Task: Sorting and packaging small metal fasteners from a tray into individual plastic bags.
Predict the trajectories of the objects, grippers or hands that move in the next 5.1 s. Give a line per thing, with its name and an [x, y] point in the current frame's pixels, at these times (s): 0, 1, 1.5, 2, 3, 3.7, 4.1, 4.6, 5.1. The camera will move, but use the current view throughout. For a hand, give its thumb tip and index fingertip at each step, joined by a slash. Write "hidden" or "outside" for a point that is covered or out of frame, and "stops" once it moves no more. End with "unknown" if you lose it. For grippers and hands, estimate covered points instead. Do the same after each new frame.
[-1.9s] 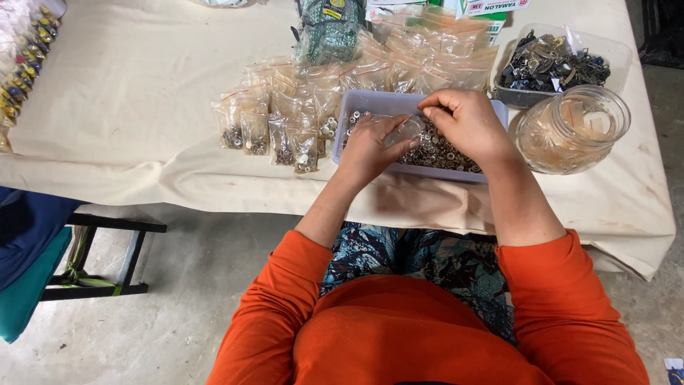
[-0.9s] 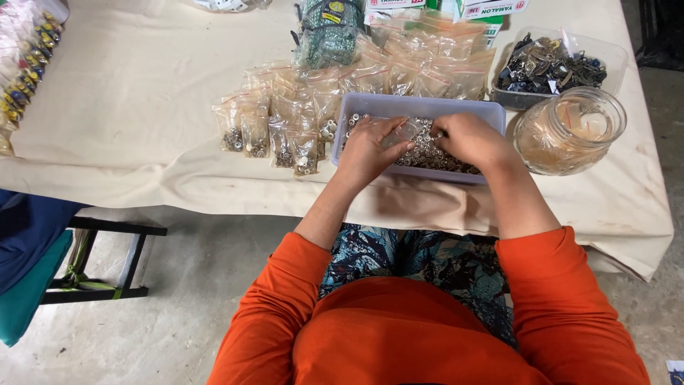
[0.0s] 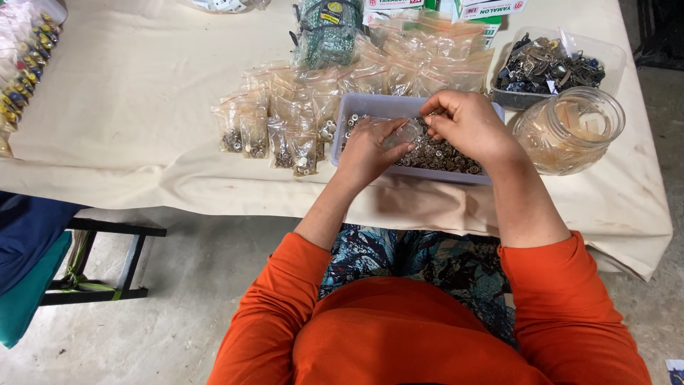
right hand: [432, 121]/[423, 116] [427, 119]/[418, 117] [439, 153]/[438, 150] [422, 127]/[419, 122] [433, 153]/[430, 144] [435, 117]/[430, 114] [423, 123]/[415, 120] [418, 123]/[410, 123] [430, 156]/[426, 151]

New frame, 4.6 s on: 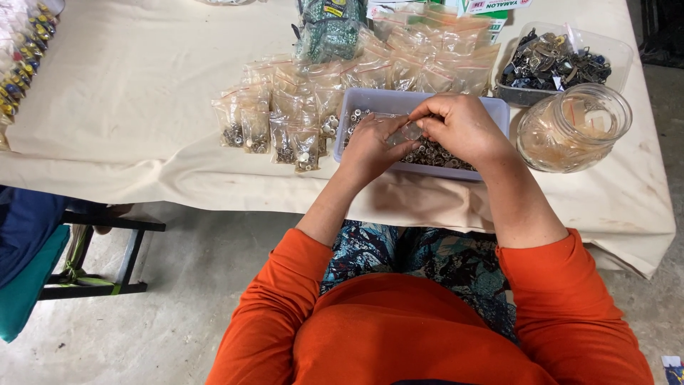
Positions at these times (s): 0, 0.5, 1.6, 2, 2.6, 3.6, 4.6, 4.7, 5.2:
right hand: [424, 119]/[416, 119] [434, 153]/[431, 148] [421, 118]/[416, 114] [423, 116]/[417, 109] [421, 147]/[419, 147] [423, 119]/[416, 114] [444, 124]/[439, 121] [441, 123]/[437, 118] [426, 118]/[418, 115]

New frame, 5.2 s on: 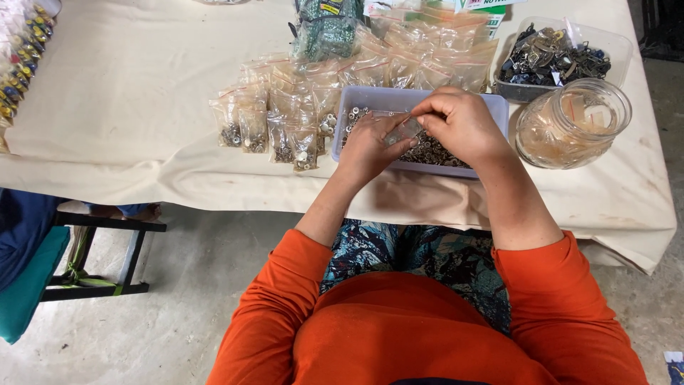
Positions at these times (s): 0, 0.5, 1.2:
small clear plastic zip bag: [402, 129] [398, 131] [297, 120]
left hand: [412, 144]/[410, 117] [413, 144]/[408, 117] [307, 121]/[292, 94]
right hand: [424, 115]/[416, 112] [416, 117]/[408, 110] [474, 172]/[468, 158]

